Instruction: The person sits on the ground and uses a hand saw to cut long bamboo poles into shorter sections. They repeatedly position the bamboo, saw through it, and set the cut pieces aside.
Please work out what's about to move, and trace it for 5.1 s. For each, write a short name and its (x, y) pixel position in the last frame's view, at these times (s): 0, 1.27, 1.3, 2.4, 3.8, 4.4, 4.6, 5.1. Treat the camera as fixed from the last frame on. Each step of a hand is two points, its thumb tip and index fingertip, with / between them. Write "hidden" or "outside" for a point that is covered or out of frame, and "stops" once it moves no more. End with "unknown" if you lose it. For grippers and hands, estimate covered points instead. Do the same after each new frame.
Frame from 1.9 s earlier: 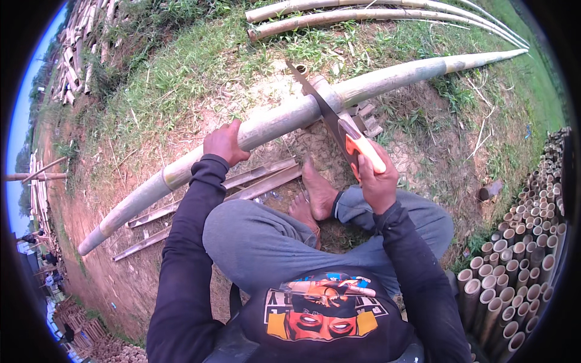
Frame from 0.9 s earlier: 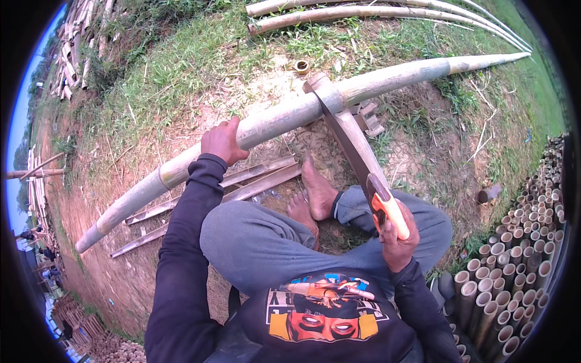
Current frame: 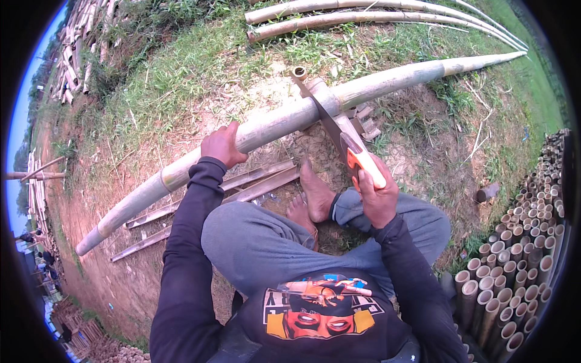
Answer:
hand saw with orange handle: (341, 138) (359, 174) (349, 156) (337, 138) (347, 155) (360, 182) (328, 123) (336, 141)
right hand: (361, 173)/(368, 154) (375, 199)/(380, 178) (368, 188)/(373, 169) (358, 165)/(362, 151) (365, 192)/(371, 175) (377, 218)/(383, 198) (338, 149)/(346, 135) (351, 169)/(359, 153)

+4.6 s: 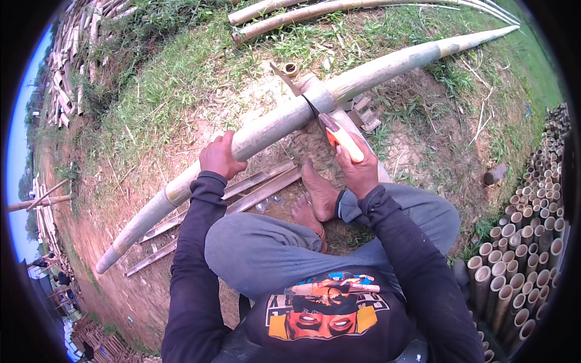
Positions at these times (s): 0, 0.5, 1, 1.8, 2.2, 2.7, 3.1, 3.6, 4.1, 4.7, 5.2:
hand saw with orange handle: (324, 121) (334, 139) (345, 155) (324, 131) (306, 109) (311, 116) (310, 116) (438, 135) (443, 160) stops
shorter bamboo section: (182, 187) (183, 188) (186, 187) (193, 185) (192, 185) (192, 187) (191, 187) (193, 186) (220, 197) (235, 208) (137, 134)
left hand: (243, 163)/(231, 135) (243, 164)/(232, 135) (245, 165)/(233, 135) (246, 167)/(233, 138) (246, 167)/(233, 138) (246, 166)/(233, 138) (245, 166)/(234, 140) (242, 161)/(229, 134) (264, 187)/(263, 178) (203, 226)/(210, 219) (102, 164)/(102, 173)
right hand: (337, 147)/(345, 132) (352, 168)/(360, 149) (363, 189)/(369, 169) (338, 168)/(349, 146) (320, 139)/(328, 122) (324, 149)/(331, 128) (324, 145)/(332, 127) (444, 193)/(458, 170) (361, 143)/(359, 139) (370, 155)/(360, 159) (240, 84)/(252, 83)

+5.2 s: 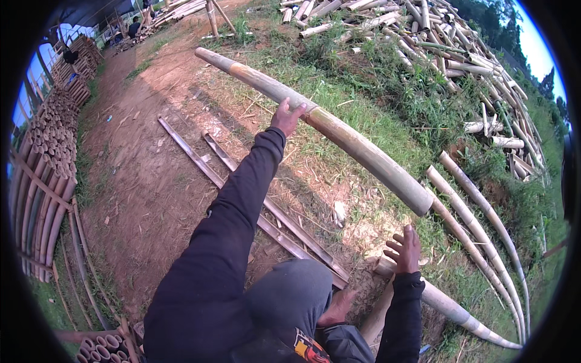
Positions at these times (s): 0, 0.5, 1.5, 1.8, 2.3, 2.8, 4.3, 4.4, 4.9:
long bamboo pole: (459, 315) (459, 315) (471, 324) (476, 329) (458, 302) (420, 280) (406, 214) stops
shorter bamboo section: (307, 111) (335, 106) stops
left hand: (304, 103)/(287, 97) (333, 253)/(336, 244) (402, 292)/(424, 274) (402, 287)/(423, 272) (264, 180)/(294, 157) (274, 220)/(289, 207) (332, 203)/(332, 191) (341, 202)/(348, 185) (364, 197)/(373, 174)
right hand: (410, 228)/(405, 228) (352, 337)/(358, 332) (367, 326)/(368, 325) (373, 328)/(372, 327) (431, 320)/(419, 312) (369, 246)/(352, 233) (337, 323)/(343, 319) (337, 323)/(342, 320) (336, 324)/(338, 321)

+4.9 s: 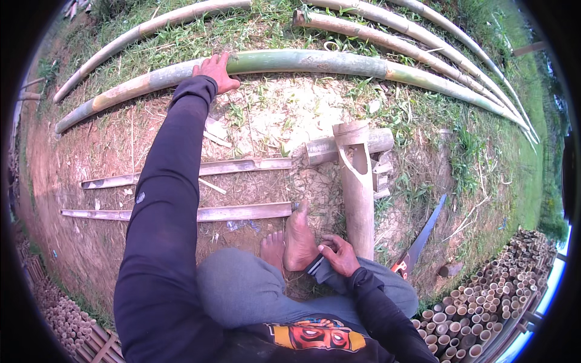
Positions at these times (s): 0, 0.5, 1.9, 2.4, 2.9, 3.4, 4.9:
long bamboo pole: (304, 61) (304, 62) (333, 99) (331, 142) (280, 164) (213, 161) (233, 170)
split bamboo strip: (200, 214) (200, 214) (200, 214) (200, 214) (200, 214) (155, 218) (109, 207)
left hand: (234, 86)/(226, 52) (231, 92)/(230, 65) (246, 125)/(249, 96) (229, 175)/(229, 144) (228, 192)/(225, 170) (205, 213)/(207, 200) (208, 190)/(189, 163)
right hand: (319, 248)/(322, 238) (363, 143)/(363, 133) (405, 211)/(414, 199) (414, 224)/(420, 219) (409, 225)/(416, 216) (279, 220)/(269, 203) (259, 171)/(257, 145)

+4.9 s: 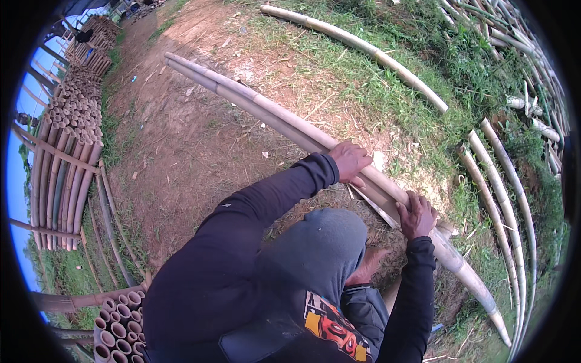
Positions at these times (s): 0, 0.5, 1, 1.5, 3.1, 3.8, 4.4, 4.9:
hand saw with orange handle: (437, 328) (437, 328) (398, 341) (415, 349) (417, 279) (430, 271) (407, 275) (416, 263)
long bamboo pole: (381, 192) (407, 220) (421, 230) (423, 228) (416, 234) (426, 241) (419, 227) (416, 223)
split bamboo strip: (295, 121) (336, 146) (356, 158) (356, 161) (350, 162) (285, 170) (266, 174) (266, 174)
left hand: (361, 187)/(366, 163) (363, 175)/(365, 160) (361, 174)/(365, 160) (373, 182)/(375, 165) (373, 181)/(376, 164) (325, 207)/(341, 194) (355, 190)/(365, 168) (355, 191)/(367, 168)
right hand: (398, 205)/(409, 193) (438, 286)/(449, 282) (344, 342)/(351, 345) (391, 358)/(394, 362) (395, 296)/(411, 292) (403, 272)/(416, 270) (384, 304)/(398, 300) (396, 290)/(408, 286)

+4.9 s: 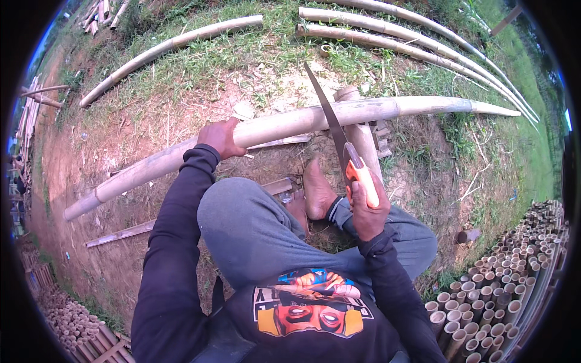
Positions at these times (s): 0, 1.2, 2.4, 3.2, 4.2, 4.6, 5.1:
hand saw with orange handle: (343, 147) (349, 156) (331, 108) (359, 186) (350, 163) (329, 107) (331, 111)
right hand: (355, 185)/(363, 170) (368, 194)/(369, 191) (350, 137)/(351, 140) (372, 228)/(375, 223) (365, 202)/(368, 198) (344, 134)/(346, 134) (347, 135)/(347, 134)

